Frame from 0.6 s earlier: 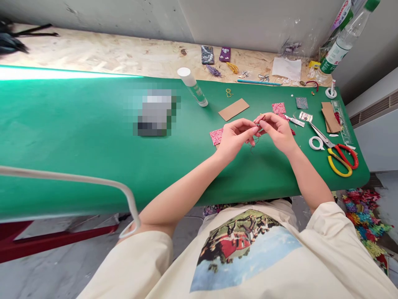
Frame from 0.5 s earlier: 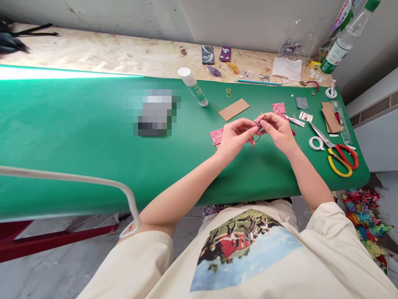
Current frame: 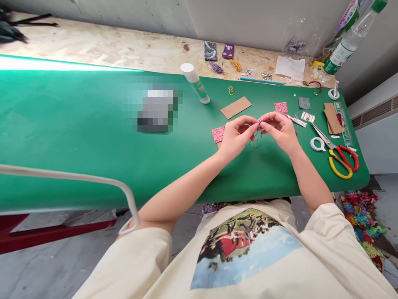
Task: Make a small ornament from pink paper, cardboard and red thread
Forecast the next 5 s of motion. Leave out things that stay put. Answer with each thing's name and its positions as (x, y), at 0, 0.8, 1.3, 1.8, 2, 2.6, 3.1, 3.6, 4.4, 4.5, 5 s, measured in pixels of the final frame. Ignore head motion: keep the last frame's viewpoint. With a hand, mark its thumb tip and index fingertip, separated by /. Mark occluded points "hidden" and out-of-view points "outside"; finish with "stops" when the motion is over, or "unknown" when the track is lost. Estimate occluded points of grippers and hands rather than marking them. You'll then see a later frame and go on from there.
left hand: (265, 125)/(258, 126) (261, 126)/(253, 122) (262, 126)/(250, 120) (262, 126)/(247, 118) (262, 126)/(244, 117) (263, 126)/(256, 125) stops

